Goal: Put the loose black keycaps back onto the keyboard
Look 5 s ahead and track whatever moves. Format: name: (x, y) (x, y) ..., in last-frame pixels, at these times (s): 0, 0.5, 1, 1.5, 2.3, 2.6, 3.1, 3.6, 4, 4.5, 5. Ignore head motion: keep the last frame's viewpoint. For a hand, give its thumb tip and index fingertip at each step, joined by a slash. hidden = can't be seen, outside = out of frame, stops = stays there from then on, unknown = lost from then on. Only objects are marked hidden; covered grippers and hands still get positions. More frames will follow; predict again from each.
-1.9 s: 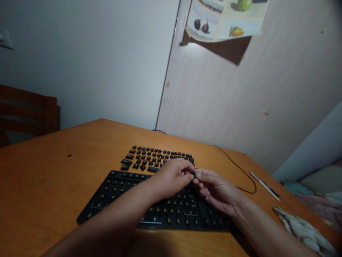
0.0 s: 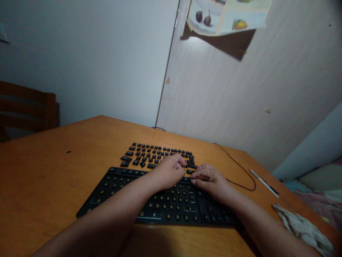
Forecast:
left hand: (182, 173)/(185, 168) (182, 174)/(186, 175) (183, 175)/(187, 178) (179, 167)/(183, 169) (166, 145)/(169, 143) (154, 129)/(154, 125) (117, 128)/(117, 128) (121, 132)/(125, 139) (112, 129)/(127, 138) stops
right hand: (193, 181)/(192, 181) (193, 181)/(192, 181) (193, 188)/(191, 186) (199, 185)/(196, 185) (211, 164)/(207, 163) (220, 161)/(219, 167) (216, 161)/(217, 166) (197, 150)/(200, 153) (155, 145)/(155, 148) (137, 145)/(139, 144) (135, 146)/(138, 146)

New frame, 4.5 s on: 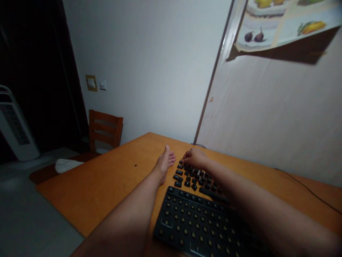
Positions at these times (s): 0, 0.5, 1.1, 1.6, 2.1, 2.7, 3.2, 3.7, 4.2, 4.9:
small black keycap: (181, 162) (181, 163) (180, 162) (179, 161) (172, 191) (170, 193) stops
right hand: (184, 161)/(184, 160) (181, 163)/(183, 162) (181, 163)/(181, 162) (181, 162)/(183, 163) (176, 197)/(175, 195) (173, 198)/(174, 197) (172, 196)/(174, 198) (180, 192)/(179, 199) (180, 204)/(178, 208) (186, 163)/(188, 162)

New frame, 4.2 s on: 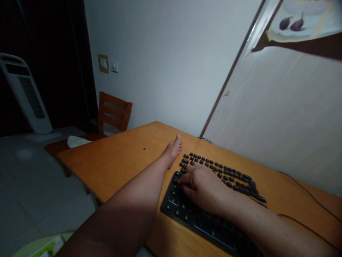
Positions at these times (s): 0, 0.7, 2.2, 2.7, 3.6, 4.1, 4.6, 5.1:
small black keycap: (191, 154) (192, 152) (183, 178) stops
right hand: (186, 187)/(183, 191) (192, 153)/(194, 153) (186, 181)/(186, 181) (183, 184)/(185, 184) (191, 182)/(191, 189) (190, 190)/(188, 196) (202, 154)/(202, 155) (195, 156)/(196, 156)

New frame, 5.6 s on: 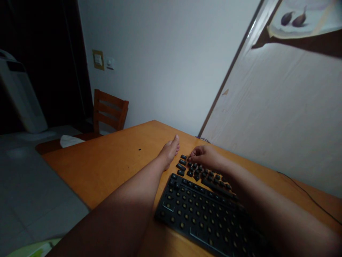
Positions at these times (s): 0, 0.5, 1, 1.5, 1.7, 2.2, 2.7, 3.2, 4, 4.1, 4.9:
small black keycap: (188, 159) (184, 184) stops
small black keycap: (196, 158) (196, 158) (196, 158) (196, 158) (196, 158) (196, 158) (196, 158) (198, 155) (194, 167) (193, 177) (190, 188)
right hand: (190, 160)/(192, 161) (188, 190)/(187, 187) (186, 190)/(188, 190) (185, 192)/(188, 191) (187, 190)/(189, 192) (195, 194)/(188, 197) (199, 173)/(193, 176) (198, 157)/(199, 157) (195, 170)/(196, 171) (195, 180)/(196, 182) (192, 192)/(196, 196)

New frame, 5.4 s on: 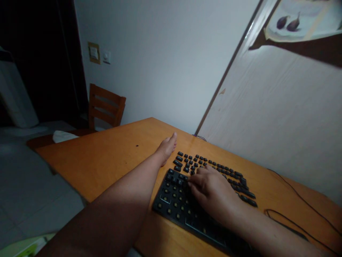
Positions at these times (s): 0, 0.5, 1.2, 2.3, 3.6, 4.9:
small black keycap: (197, 156) (197, 156) (197, 155) (192, 185) stops
right hand: (192, 185)/(192, 192) (197, 192)/(192, 197) (198, 155)/(199, 156) (196, 190)/(194, 189) (204, 194)/(197, 198) (202, 158)/(202, 158)

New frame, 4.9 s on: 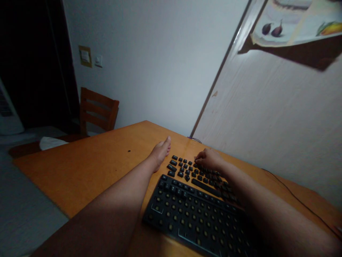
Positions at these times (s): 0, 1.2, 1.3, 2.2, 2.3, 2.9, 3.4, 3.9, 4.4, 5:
small black keycap: (196, 159) (192, 194) stops
right hand: (197, 162)/(197, 161) (194, 199)/(196, 201) (194, 198)/(198, 204) (200, 200)/(200, 205) (202, 208)/(198, 211) (210, 162)/(208, 162) (202, 163)/(200, 160) (201, 162)/(201, 163) (203, 160)/(203, 161) (199, 159)/(202, 162)

